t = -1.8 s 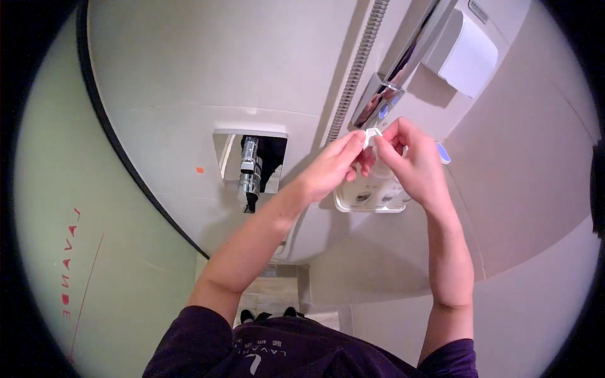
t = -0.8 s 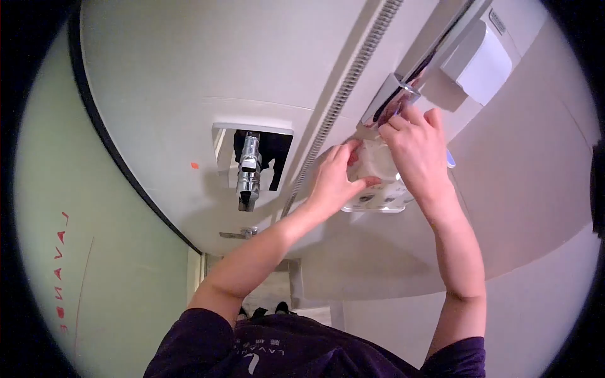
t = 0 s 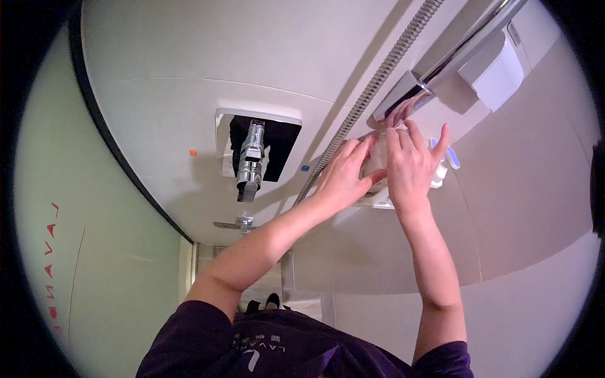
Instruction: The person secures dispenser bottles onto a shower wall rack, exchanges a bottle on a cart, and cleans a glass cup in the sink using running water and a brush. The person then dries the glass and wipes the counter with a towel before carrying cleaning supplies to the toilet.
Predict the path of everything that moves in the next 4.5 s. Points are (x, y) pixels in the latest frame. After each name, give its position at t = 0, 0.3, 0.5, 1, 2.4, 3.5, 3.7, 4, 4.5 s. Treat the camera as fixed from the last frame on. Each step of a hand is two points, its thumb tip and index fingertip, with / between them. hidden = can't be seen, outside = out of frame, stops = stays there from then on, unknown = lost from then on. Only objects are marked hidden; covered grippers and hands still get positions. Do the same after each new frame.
small white plastic key: hidden hidden hidden hidden hidden (361, 146) (365, 148) (366, 152) (301, 246)
left hand: (378, 174)/(372, 132) (372, 158)/(373, 131) (377, 142)/(378, 131) (381, 136)/(380, 129) (375, 138)/(374, 134) (356, 147)/(352, 143) (361, 149)/(358, 145) (361, 154)/(358, 149) (295, 249)/(295, 248)
right hand: (398, 144)/(395, 130) (396, 149)/(392, 129) (391, 147)/(393, 131) (401, 149)/(398, 129) (386, 154)/(382, 136) (407, 183)/(414, 172) (407, 181)/(415, 170) (409, 182)/(412, 171) (389, 171)/(418, 155)

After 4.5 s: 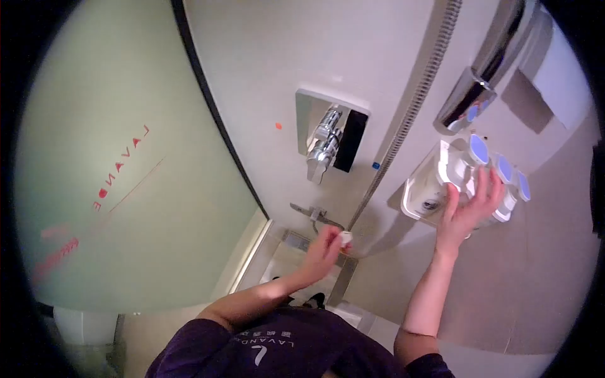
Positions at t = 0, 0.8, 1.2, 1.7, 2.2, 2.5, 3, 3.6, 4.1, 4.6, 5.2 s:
small white plastic key: (346, 237) (202, 345) (170, 362) (131, 352) (108, 342) (102, 351) outside hidden hidden hidden hidden
left hand: (339, 237)/(340, 237) (232, 336)/(233, 336) (169, 363)/(171, 363) (131, 351)/(135, 351) (105, 342)/(107, 342) (100, 349)/(100, 348) outside unknown
right hand: (448, 180)/(480, 168) (243, 336)/(243, 333) (170, 363)/(174, 363) (129, 354)/(129, 353) (90, 320)/(92, 321) (91, 330)/(93, 331) (100, 361)/(102, 362) unknown

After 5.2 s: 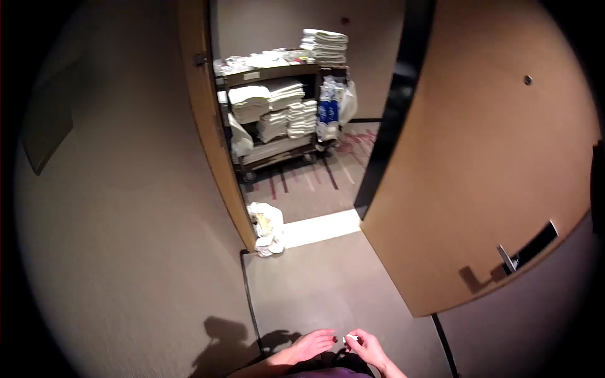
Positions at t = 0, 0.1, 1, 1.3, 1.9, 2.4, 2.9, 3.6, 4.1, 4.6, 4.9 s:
small white plastic key: (351, 338) (340, 333) outside outside (109, 370) hidden hidden hidden hidden hidden hidden
white pump bottle with purple top: hidden hidden hidden hidden hidden (39, 253) (55, 248) hidden outside outside (362, 341)
left hand: (324, 331)/(334, 332) (311, 327)/(322, 327) outside outside (93, 373)/(88, 367) (38, 257)/(35, 251) (49, 236)/(48, 233) unknown
right hand: (346, 339)/(346, 339) (336, 335)/(335, 334) outside outside (104, 363)/(105, 367) (117, 339)/(117, 341) (115, 351)/(115, 351) outside outside outside (385, 377)/(381, 374)

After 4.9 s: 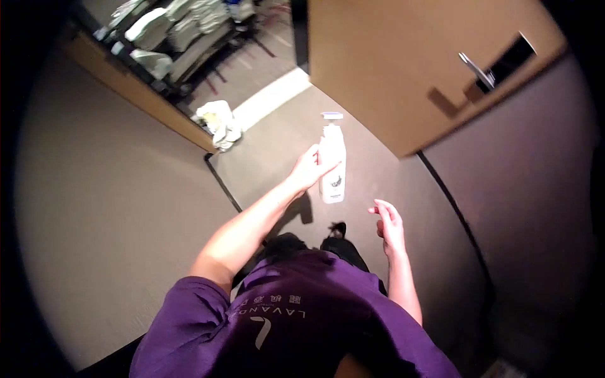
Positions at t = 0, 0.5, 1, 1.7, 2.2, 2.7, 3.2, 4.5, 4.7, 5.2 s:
white pump bottle with purple top: (332, 163) (287, 62) (260, 1) outside outside outside hidden hidden hidden hidden
left hand: (338, 160)/(332, 150) (292, 62)/(282, 56) (253, 9)/(246, 5) (193, 26)/(191, 27) (174, 19)/(174, 20) (182, 24)/(183, 25) (182, 23)/(181, 26) (219, 31)/(220, 33) (229, 32)/(230, 35) (293, 69)/(295, 71)
right hand: (380, 205)/(375, 202) (312, 49)/(311, 46) outside outside outside outside outside outside outside (208, 37)/(204, 46)

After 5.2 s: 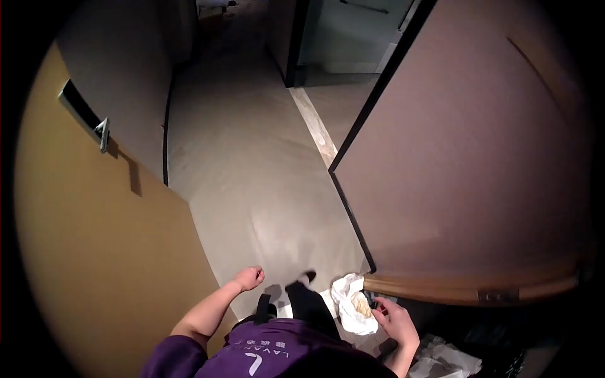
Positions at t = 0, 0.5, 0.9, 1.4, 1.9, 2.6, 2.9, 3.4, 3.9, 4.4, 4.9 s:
white bath towel: hidden hidden (472, 125) (472, 125) (472, 125) (491, 125) (493, 139) (507, 140) stops
left hand: (263, 276)/(261, 276) (229, 199)/(231, 205) (235, 109)/(237, 115) (317, 58)/(316, 60) (402, 66)/(401, 68) (489, 119)/(491, 122) (491, 135)/(492, 137) (513, 161)/(515, 165) (513, 189)/(514, 194) (497, 177)/(502, 182) (489, 179)/(489, 181)
right hand: (376, 311)/(380, 298) (343, 111)/(342, 104) (324, 75)/(324, 76) (374, 48)/(375, 49) (431, 79)/(431, 81) (477, 110)/(477, 112) (478, 116)/(478, 119) (476, 114)/(475, 115) (473, 115)/(472, 117) stops

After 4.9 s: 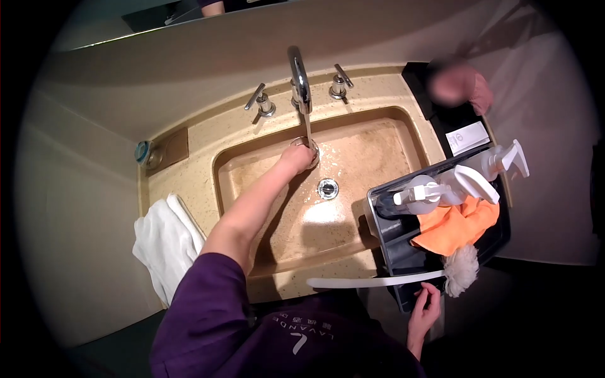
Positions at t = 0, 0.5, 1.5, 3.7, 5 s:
pink cleaning cloth: (461, 87) (461, 87) (461, 87) outside outside
left hand: (308, 158)/(304, 158) (302, 160)/(303, 160) (282, 159)/(283, 156) outside outside
right hand: (424, 291)/(423, 287) (425, 290)/(423, 286) (437, 299)/(438, 291) outside outside

